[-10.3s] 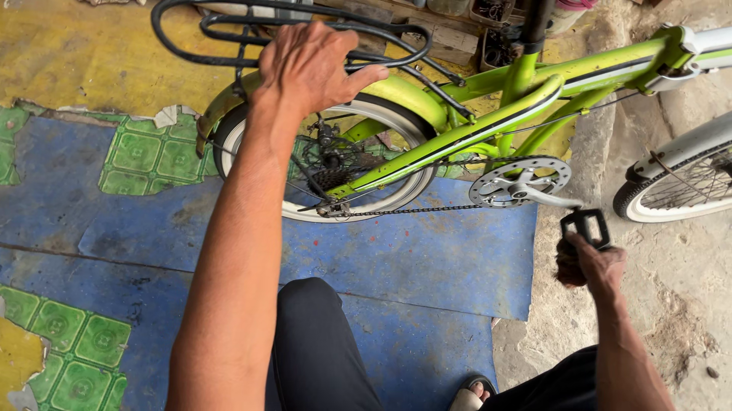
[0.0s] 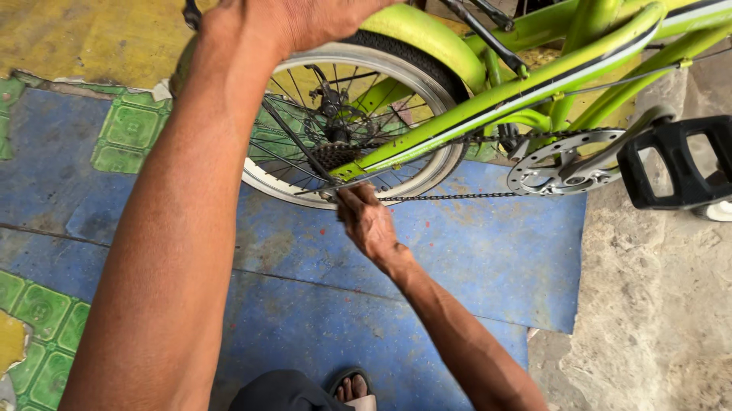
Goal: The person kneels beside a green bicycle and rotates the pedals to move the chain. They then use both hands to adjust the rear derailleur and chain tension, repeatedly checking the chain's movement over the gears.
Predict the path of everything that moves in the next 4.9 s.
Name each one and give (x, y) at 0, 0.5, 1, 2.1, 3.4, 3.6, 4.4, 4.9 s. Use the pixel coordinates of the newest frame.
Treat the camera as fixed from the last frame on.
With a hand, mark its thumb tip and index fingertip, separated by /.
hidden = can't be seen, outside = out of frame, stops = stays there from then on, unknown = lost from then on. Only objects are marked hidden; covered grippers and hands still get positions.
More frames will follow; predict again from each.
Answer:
dirty brown rag: (347, 208) (354, 209) (392, 211) (499, 161) (499, 157) stops
right hand: (346, 202)/(340, 189) (354, 197)/(354, 188) (406, 193)/(403, 188) (516, 100)/(521, 113) (514, 96)/(521, 97) (513, 97)/(520, 96) (519, 94)/(526, 94) (521, 95)/(528, 96)

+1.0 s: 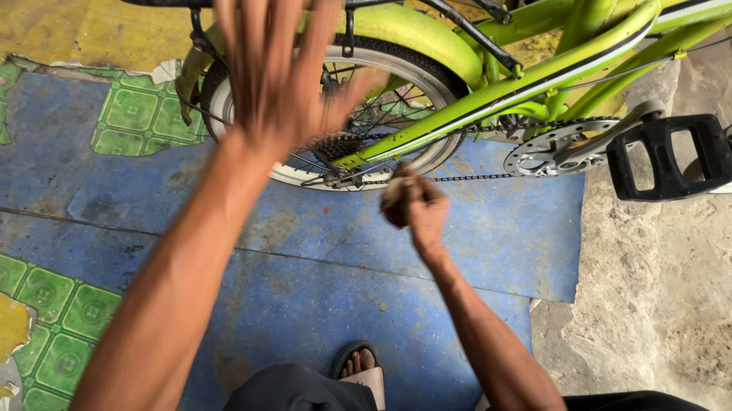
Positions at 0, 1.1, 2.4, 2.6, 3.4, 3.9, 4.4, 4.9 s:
dirty brown rag: (396, 200) (502, 145) (502, 142) (502, 142) (505, 140) (506, 140) (509, 140) (512, 141)
right hand: (409, 181)/(406, 177) (518, 85)/(522, 99) (516, 82)/(522, 83) (515, 82)/(521, 83) (521, 80)/(527, 81) (523, 81)/(529, 83) (527, 79)/(533, 84) (528, 80)/(537, 86)

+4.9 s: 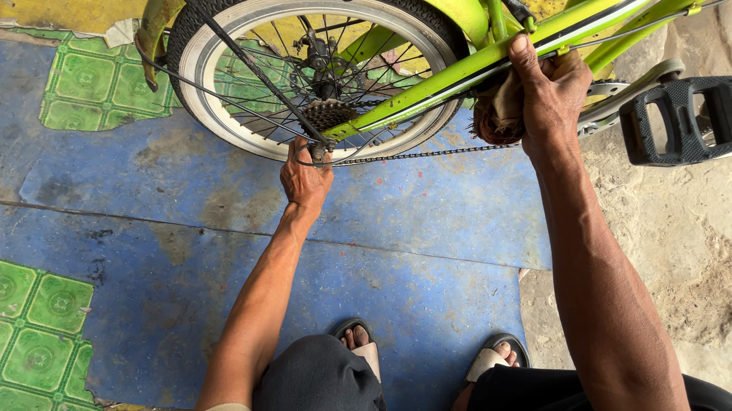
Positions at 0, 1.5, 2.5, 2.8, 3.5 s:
green folding bicycle: (489, 60) (481, 70) (463, 68) (459, 67) (477, 74)
dirty brown rag: (499, 112) (691, 189) (663, 202) (626, 213) (569, 230)
left hand: (335, 148)/(311, 127) (327, 155)/(308, 143) (320, 152)/(297, 137) (315, 158)/(292, 141) (320, 159)/(298, 148)
right hand: (517, 45)/(524, 53) (642, 157)/(661, 139) (632, 171)/(645, 154) (618, 187)/(632, 171) (554, 208)/(575, 201)

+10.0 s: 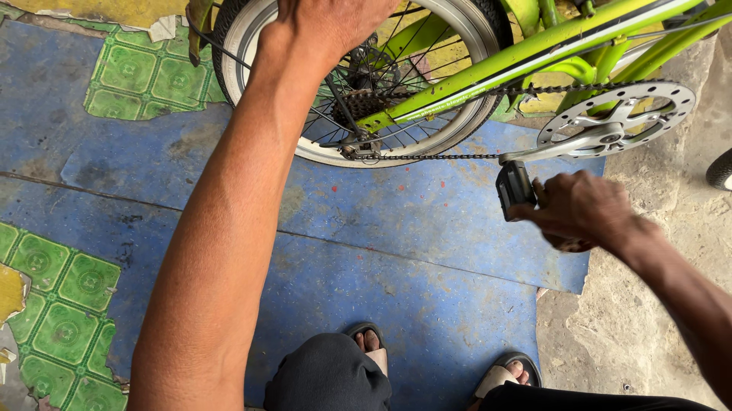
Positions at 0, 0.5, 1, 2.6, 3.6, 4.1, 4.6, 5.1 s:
green folding bicycle: (549, 48) (550, 57) (553, 71) (558, 72) (558, 65) (557, 61) (567, 64) (583, 58)
dirty brown rag: (565, 237) (497, 109) (447, 127) (471, 107) (480, 110) (454, 64) (376, 22) (453, 63)
right hand: (512, 209)/(549, 219) (490, 120)/(507, 97) (427, 125)/(430, 109) (430, 108)/(469, 105) (465, 104)/(443, 87) (470, 26)/outside (358, 1)/outside (461, 25)/(496, 4)

